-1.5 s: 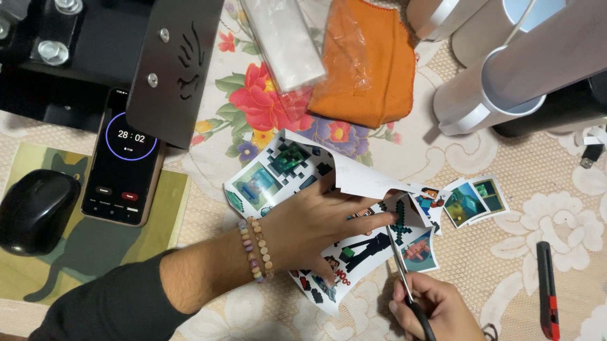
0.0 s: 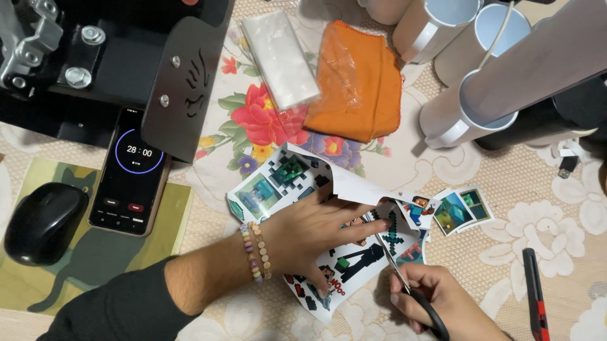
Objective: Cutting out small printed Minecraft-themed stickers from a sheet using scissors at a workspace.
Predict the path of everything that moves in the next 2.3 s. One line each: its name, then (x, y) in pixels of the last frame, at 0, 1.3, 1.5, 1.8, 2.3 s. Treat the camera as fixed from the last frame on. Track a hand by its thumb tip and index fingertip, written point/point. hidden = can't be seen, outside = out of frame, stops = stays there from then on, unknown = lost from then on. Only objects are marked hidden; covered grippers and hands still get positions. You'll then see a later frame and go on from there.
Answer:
black-handled scissors: (406, 286) (393, 293) (398, 299) (423, 332) hidden
printed Minecraft sticker sheet: (327, 227) (319, 222) (322, 233) (335, 290) outside
left hand: (320, 299)/(383, 224) (382, 221)/(360, 232) (342, 212)/(329, 231) (362, 268)/(336, 280) outside
right hand: (388, 293)/(396, 296) (382, 304)/(384, 305) (391, 307)/(389, 313) (393, 340)/outside (422, 338)/(403, 328)

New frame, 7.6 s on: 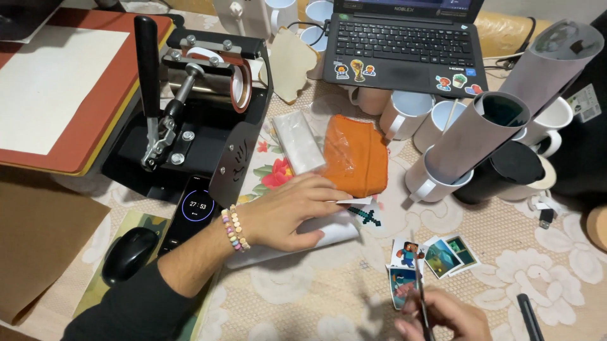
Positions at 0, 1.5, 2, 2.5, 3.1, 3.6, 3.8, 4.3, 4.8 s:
black-handled scissors: (420, 298) hidden (407, 331) (408, 334) (419, 339) (479, 306) (477, 308) (434, 311) (343, 191)
printed Minecraft sticker sheet: (299, 237) (288, 221) (288, 221) (288, 221) (288, 221) (288, 221) (288, 221) (290, 212) (296, 227)
diamond sword sticker: (366, 217) (366, 314) (366, 313) (367, 314) (366, 307) (414, 288) (416, 282) (410, 275) (410, 275)
red TNT sticker: hidden (413, 298) (413, 298) (412, 297) (410, 286) (423, 268) (429, 261) (424, 261) (424, 261)
left hand: (323, 236)/(348, 212) (363, 314)/(434, 298) (366, 313)/(434, 300) (370, 313)/(434, 300) (381, 302)/(430, 275) (418, 281)/(443, 261) (415, 296)/(438, 269) (299, 236)/(296, 200) (291, 237)/(302, 214)

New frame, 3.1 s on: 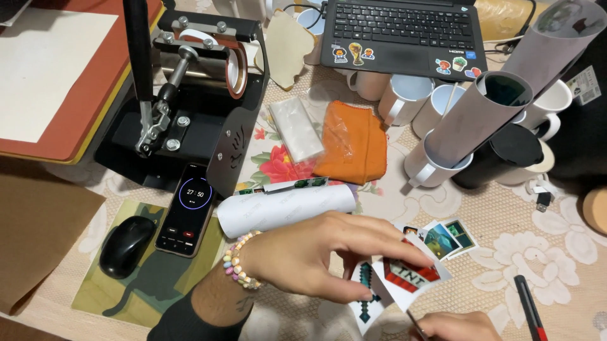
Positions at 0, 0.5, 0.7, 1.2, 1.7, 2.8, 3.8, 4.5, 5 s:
black-handled scissors: (415, 325) (475, 292) (473, 294) (431, 297) (341, 180) (432, 230) (395, 322) (352, 317) outside
printed Minecraft sticker sheet: (286, 207) (286, 207) (286, 207) (287, 201) (293, 216) (347, 269) (335, 247) (302, 280) (306, 310)
diamond sword sticker: (365, 294) (412, 275) (414, 269) (408, 263) stops
red TNT sticker: (410, 272) (420, 256) (426, 248) stops
left hand: (380, 289)/(430, 261) (415, 268)/(440, 249) (413, 283)/(435, 256) (296, 225)/(293, 189) (288, 227)/(299, 203) (323, 245)/(321, 234) (295, 208)/(323, 217) (304, 240)/(353, 228) (305, 273)/(363, 269)
right hand: outside (447, 293)/(455, 292) (444, 293)/(453, 291) (406, 309)/(414, 284) (341, 207)/(345, 189) (398, 235)/(413, 232) (382, 328)/(388, 296) outside/(315, 323) outside

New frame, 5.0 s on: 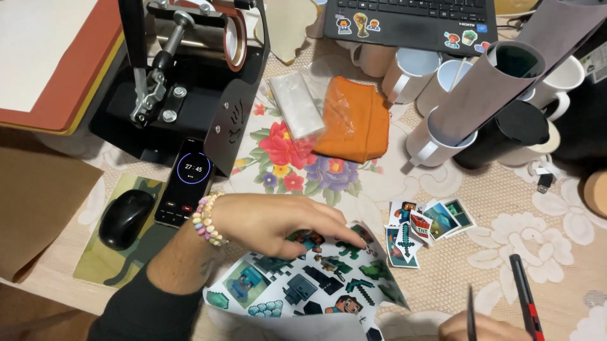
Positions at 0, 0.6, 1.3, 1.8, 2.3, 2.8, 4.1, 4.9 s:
black-handled scissors: (471, 322) (420, 336) (456, 324) (491, 313) (367, 274) (413, 300) (378, 318) (506, 221)
printed Minecraft sticker sheet: (303, 282) (334, 280) (310, 288) (349, 231) (339, 241) (361, 260) (339, 216) (345, 202)
left hand: (304, 247)/(363, 244) (320, 254)/(385, 246) (346, 283)/(411, 263) (332, 210)/(351, 207) (320, 205)/(328, 204) (293, 190)/(313, 201) (312, 212)/(304, 160) (320, 222)/(318, 147)
right hand: outside outside/(416, 338) (407, 338)/(400, 339) (447, 306)/(449, 304) (397, 286)/(369, 257) (400, 303)/(393, 294) (373, 311)/(365, 273) (456, 221)/(484, 202)

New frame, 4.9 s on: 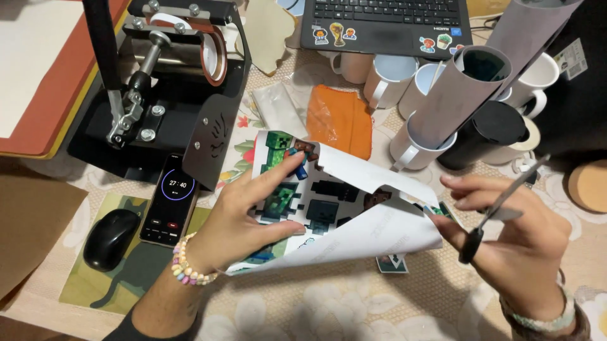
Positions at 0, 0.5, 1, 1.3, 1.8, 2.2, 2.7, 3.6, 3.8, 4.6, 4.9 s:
black-handled scissors: (486, 220) (450, 181) (441, 225) (437, 241) (457, 279) (447, 284) (401, 286) (282, 327) outside (375, 298) (404, 302)
printed Minecraft sticker sheet: (327, 208) (338, 230) (333, 271) (331, 273) (310, 274) (332, 276) (312, 255) (295, 246) (296, 247) (295, 261) (293, 260)
left hand: (304, 229)/(296, 155) (293, 241)/(289, 178) (306, 233)/(293, 242) (330, 236)/(348, 220) (330, 239)/(347, 226) (345, 238)/(364, 238) (317, 225)/(331, 225) (338, 174)/(341, 161) (355, 149)/(356, 132) (344, 210)/(365, 219) (360, 237)/(355, 225)
right hand: (437, 222)/(463, 202) (405, 191)/(423, 188) (401, 233)/(416, 224) (395, 245)/(417, 242) (438, 299)/(457, 295) (418, 300)/(431, 300) (388, 293)/(388, 267) (305, 332)/(282, 332) outside/(273, 337) (369, 327)/(369, 310) (394, 332)/(415, 328)

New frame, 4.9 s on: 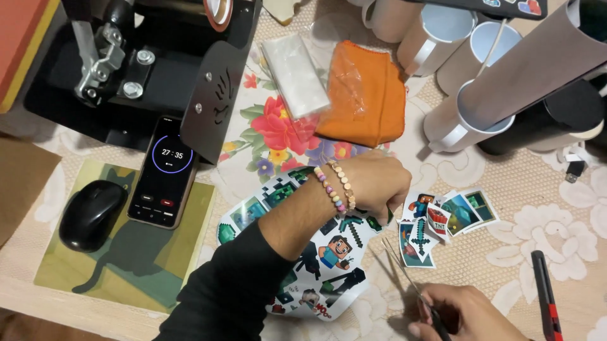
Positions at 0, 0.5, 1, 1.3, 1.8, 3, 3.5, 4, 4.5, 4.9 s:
black-handled scissors: (421, 297) (394, 270) (391, 269) (393, 267) (394, 268) (396, 273) (392, 269) stops
left hand: (380, 227)/(376, 214) (387, 225)/(391, 204) (391, 227)/(394, 205) (392, 229)/(399, 204) (391, 230)/(398, 204) (393, 232)/(399, 207) (395, 237)/(397, 212) (390, 230)/(394, 213) (383, 209)/(386, 207) (384, 209)/(386, 208)
right hand: (409, 328)/(433, 326) (377, 283)/(389, 287) (375, 282)/(386, 285) (377, 281)/(386, 284) (378, 282)/(385, 283) (386, 287)/(387, 285) (378, 278)/(385, 282) stops

